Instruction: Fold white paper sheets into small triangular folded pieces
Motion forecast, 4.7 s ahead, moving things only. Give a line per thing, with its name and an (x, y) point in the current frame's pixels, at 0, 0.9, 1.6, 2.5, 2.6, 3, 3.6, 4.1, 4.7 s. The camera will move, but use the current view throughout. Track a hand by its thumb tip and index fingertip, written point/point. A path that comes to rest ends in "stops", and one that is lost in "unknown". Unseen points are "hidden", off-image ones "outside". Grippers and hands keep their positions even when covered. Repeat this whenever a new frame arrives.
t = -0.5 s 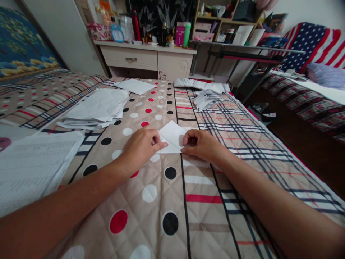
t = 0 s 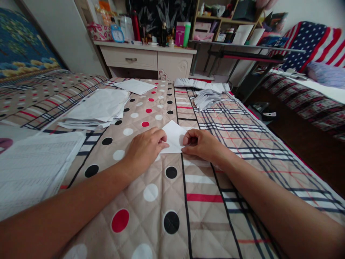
left hand: (167, 144)/(164, 142) (167, 144)/(164, 141) (176, 147)/(169, 144) (166, 152)/(170, 145) (164, 154)/(170, 146) (164, 155)/(168, 155) (165, 148)/(164, 144) (164, 144)/(164, 142) (165, 155)/(169, 155)
right hand: (184, 150)/(185, 146) (184, 150)/(185, 146) (184, 150)/(185, 146) (183, 152)/(185, 146) (183, 152)/(185, 146) (187, 137)/(189, 130) (190, 135)/(190, 125) (198, 139)/(184, 137) (187, 152)/(179, 152)

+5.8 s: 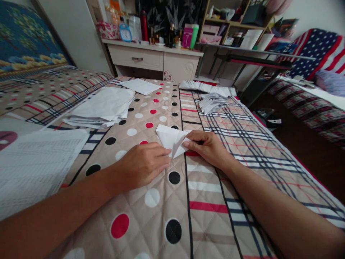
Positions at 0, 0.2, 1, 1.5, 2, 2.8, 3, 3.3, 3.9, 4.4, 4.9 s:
right hand: (183, 143)/(184, 148) (180, 141)/(183, 145) (181, 140)/(183, 140) (180, 140)/(182, 140) (179, 139)/(182, 140) (180, 139)/(182, 140) (181, 138)/(182, 140) (181, 138)/(182, 140) (179, 140)/(177, 144) (179, 153)/(176, 142) (175, 154)/(175, 142)

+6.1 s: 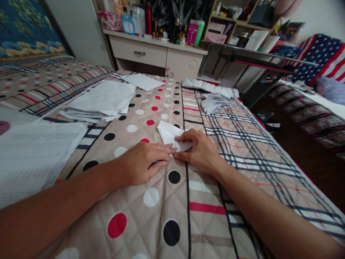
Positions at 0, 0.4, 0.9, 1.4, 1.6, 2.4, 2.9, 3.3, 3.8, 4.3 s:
left hand: (166, 162)/(173, 164) (165, 161)/(171, 164) (171, 149)/(173, 147) (171, 140)/(170, 127) (171, 137)/(170, 127) (163, 141)/(162, 127) (164, 145)/(178, 149) (164, 146)/(177, 151) (173, 161)/(177, 154) (185, 170)/(177, 161)
right hand: (175, 153)/(177, 141) (178, 143)/(178, 139) (179, 136)/(183, 131) (178, 136)/(184, 130) (178, 137)/(185, 129) (180, 146)/(185, 127) (178, 147)/(183, 135) (190, 140)/(187, 134) (196, 139)/(194, 130) (182, 138)/(184, 135)

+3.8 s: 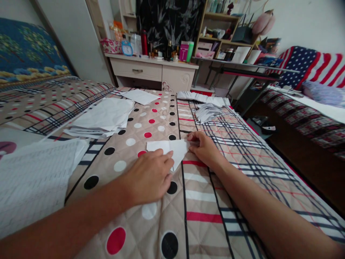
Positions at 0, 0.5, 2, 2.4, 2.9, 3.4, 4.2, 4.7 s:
folded white paper sheet: (171, 150) (169, 149) (172, 151) (170, 151) (168, 152) (172, 138) (170, 138) (166, 138)
left hand: (170, 171)/(174, 164) (182, 180)/(174, 171) (166, 156)/(170, 136) (162, 155)/(164, 133) (160, 145)/(152, 142) (167, 134)/(164, 133) (175, 144)/(171, 139) (171, 140)/(166, 132)
right hand: (192, 148)/(189, 140) (178, 148)/(179, 145) (180, 152)/(179, 136) (181, 152)/(179, 136) (181, 151)/(182, 134) (183, 137)/(187, 139) (174, 141)/(179, 143) (176, 140)/(179, 147)

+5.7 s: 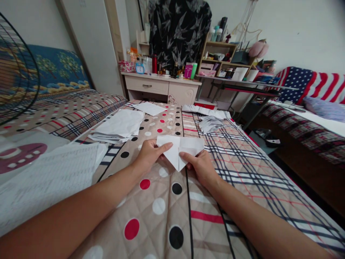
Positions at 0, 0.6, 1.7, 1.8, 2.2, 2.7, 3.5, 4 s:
folded white paper sheet: (178, 150) (178, 150) (174, 156) stops
left hand: (174, 144)/(171, 147) (174, 146)/(169, 135) (172, 156)/(171, 145) (172, 156)/(171, 145) (172, 155)/(169, 149) (164, 152)/(168, 155) (165, 152)/(169, 153) (168, 152)/(170, 149)
right hand: (179, 153)/(187, 160) (178, 153)/(184, 159) (177, 155)/(179, 145) (177, 155)/(179, 146) (179, 154)/(180, 151) (184, 157)/(179, 158) (184, 156)/(181, 156) (180, 155)/(179, 152)

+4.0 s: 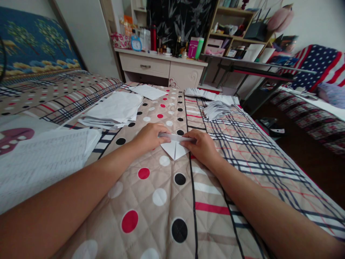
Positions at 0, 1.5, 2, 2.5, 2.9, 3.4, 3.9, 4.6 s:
folded white paper sheet: (176, 145) (177, 147) (180, 145) (178, 140) (176, 132) (183, 135) (182, 130) (179, 136)
left hand: (169, 140)/(171, 136) (178, 147)/(171, 146) (176, 146)/(173, 125) (175, 139)/(167, 120) (174, 130)/(166, 123) (175, 129)/(173, 126) (180, 131)/(177, 124) (180, 130)/(178, 127)
right hand: (183, 142)/(181, 139) (185, 146)/(181, 149) (191, 132)/(194, 133) (190, 137)/(196, 125) (192, 134)/(197, 124) (189, 134)/(196, 129) (190, 132)/(196, 127) (186, 134)/(188, 130)

